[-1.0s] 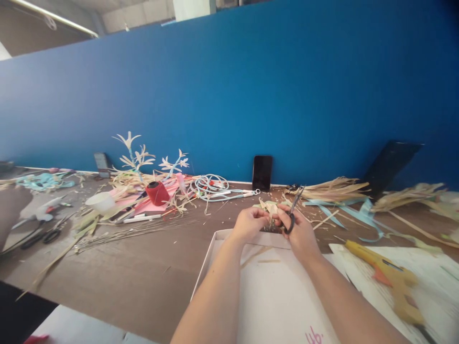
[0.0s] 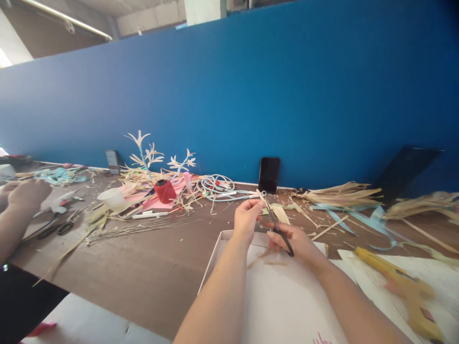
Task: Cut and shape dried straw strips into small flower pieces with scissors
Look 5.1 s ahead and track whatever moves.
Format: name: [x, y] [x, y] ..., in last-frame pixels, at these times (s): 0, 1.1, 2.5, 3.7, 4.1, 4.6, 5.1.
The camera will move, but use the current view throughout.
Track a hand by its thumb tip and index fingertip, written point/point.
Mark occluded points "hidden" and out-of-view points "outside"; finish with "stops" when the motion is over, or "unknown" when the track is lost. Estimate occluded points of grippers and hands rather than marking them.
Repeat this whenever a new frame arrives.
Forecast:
small dried straw strip: [261, 198] [262, 201] [265, 201] stops
left hand: [264, 202]/[264, 203] [266, 204]/[265, 206] [267, 207]/[265, 207] [269, 210]/[267, 210] stops

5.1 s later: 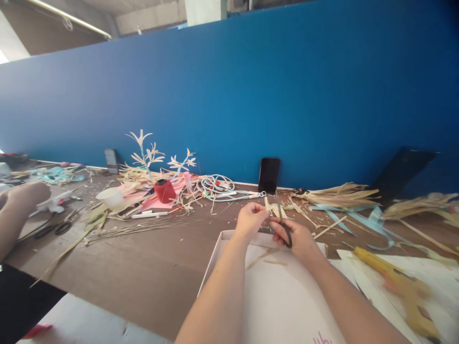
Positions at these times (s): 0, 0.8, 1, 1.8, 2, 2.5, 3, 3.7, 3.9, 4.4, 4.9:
black-handled scissors: [283, 223] [302, 214] [300, 214] [285, 222] [282, 222] [279, 228] stops
small dried straw strip: [267, 204] [280, 217] [275, 213] [266, 205] [263, 203] [262, 204] [262, 205] [262, 203] [261, 203] [260, 204] [265, 207]
left hand: [268, 213]/[265, 212] [278, 223]/[276, 221] [274, 218]/[272, 215] [269, 207]/[267, 209] [265, 203]/[264, 206] [266, 206]/[263, 209] [266, 209]/[263, 213] [266, 206]/[262, 211] [266, 206]/[263, 211] [266, 206]/[262, 211] [270, 212]/[266, 215]
right hand: [273, 223]/[269, 220] [288, 216]/[288, 206] [285, 218]/[286, 207] [275, 223]/[273, 214] [274, 225]/[267, 223] [272, 233]/[265, 231] [272, 234]/[265, 234] [270, 233]/[265, 233] [270, 234]/[265, 232] [268, 234]/[264, 232] [269, 233]/[266, 238]

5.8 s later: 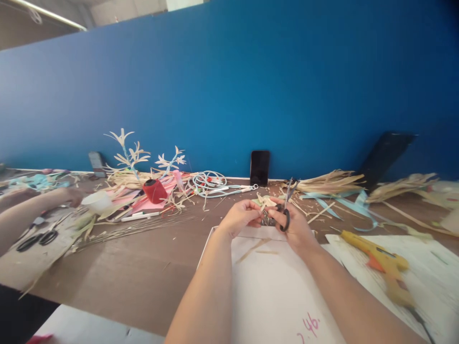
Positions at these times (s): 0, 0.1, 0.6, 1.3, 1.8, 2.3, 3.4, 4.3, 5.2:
black-handled scissors: [285, 205] [286, 206] [287, 206] [274, 212] [270, 220] [268, 220] [266, 224] [265, 225] [285, 205]
small dried straw strip: [263, 207] [265, 209] [268, 212] [259, 197] [251, 199] [247, 194] [247, 198] [247, 200] [265, 207]
left hand: [263, 213]/[260, 211] [265, 215]/[261, 213] [269, 220]/[265, 218] [257, 199]/[255, 202] [252, 197]/[249, 200] [250, 195]/[249, 194] [248, 202]/[250, 197] [246, 202]/[249, 193] [261, 204]/[259, 203]
right hand: [272, 211]/[271, 198] [271, 211]/[272, 198] [272, 210]/[273, 198] [267, 215]/[261, 210] [263, 226]/[256, 224] [262, 225]/[255, 223] [258, 230]/[254, 228] [257, 231]/[254, 229] [271, 210]/[271, 199]

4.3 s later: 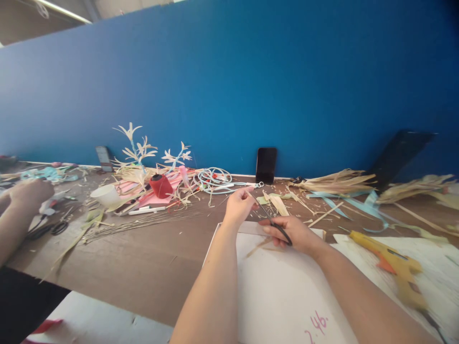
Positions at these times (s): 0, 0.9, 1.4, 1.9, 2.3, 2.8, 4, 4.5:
black-handled scissors: [273, 223] [293, 203] [293, 204] [292, 204] [280, 211] [276, 216] [274, 216] [277, 212]
small dried straw strip: [254, 197] [273, 205] [275, 208] [273, 209] [266, 197] stops
left hand: [253, 199]/[256, 190] [269, 202]/[266, 200] [275, 212]/[270, 211] [277, 214]/[273, 215] [267, 201]/[264, 202] stops
right hand: [264, 228]/[261, 226] [279, 208]/[278, 197] [279, 209]/[278, 197] [278, 208]/[278, 198] [270, 213]/[266, 208] [265, 219]/[261, 216] [264, 218]/[262, 221] [268, 214]/[263, 211]

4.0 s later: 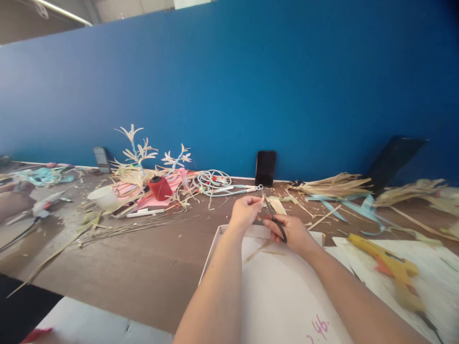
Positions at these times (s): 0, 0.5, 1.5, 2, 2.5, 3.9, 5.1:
right hand: [264, 221]/[262, 224] [268, 217]/[264, 214] [267, 220]/[262, 215] [268, 220]/[263, 215] [267, 223]/[262, 217] [266, 223]/[266, 229] [266, 221]/[262, 217]

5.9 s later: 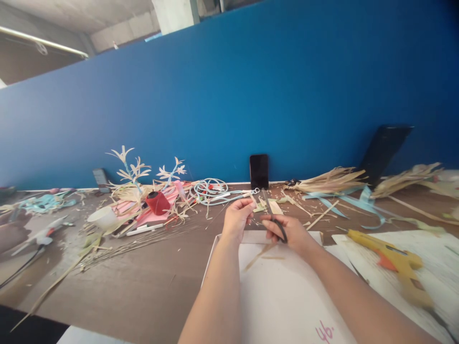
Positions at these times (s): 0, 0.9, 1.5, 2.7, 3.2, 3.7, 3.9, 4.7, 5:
black-handled scissors: [273, 219] [294, 205] [301, 203] [275, 229] [265, 239] [260, 241] [284, 215] [264, 209] [262, 207]
small dried straw strip: [253, 201] [263, 249] [265, 251] [265, 251] [265, 251] [265, 251] [265, 251] hidden hidden
left hand: [257, 203]/[254, 202] [257, 246]/[262, 250] [248, 214]/[249, 217] [264, 228]/[264, 233] unknown
right hand: [264, 220]/[261, 219] [285, 204]/[278, 204] [291, 201]/[285, 201] [267, 228]/[267, 209] [258, 241]/[258, 214] [255, 243]/[252, 217] [276, 213]/[282, 200] [269, 223]/[268, 209] [269, 223]/[265, 206]

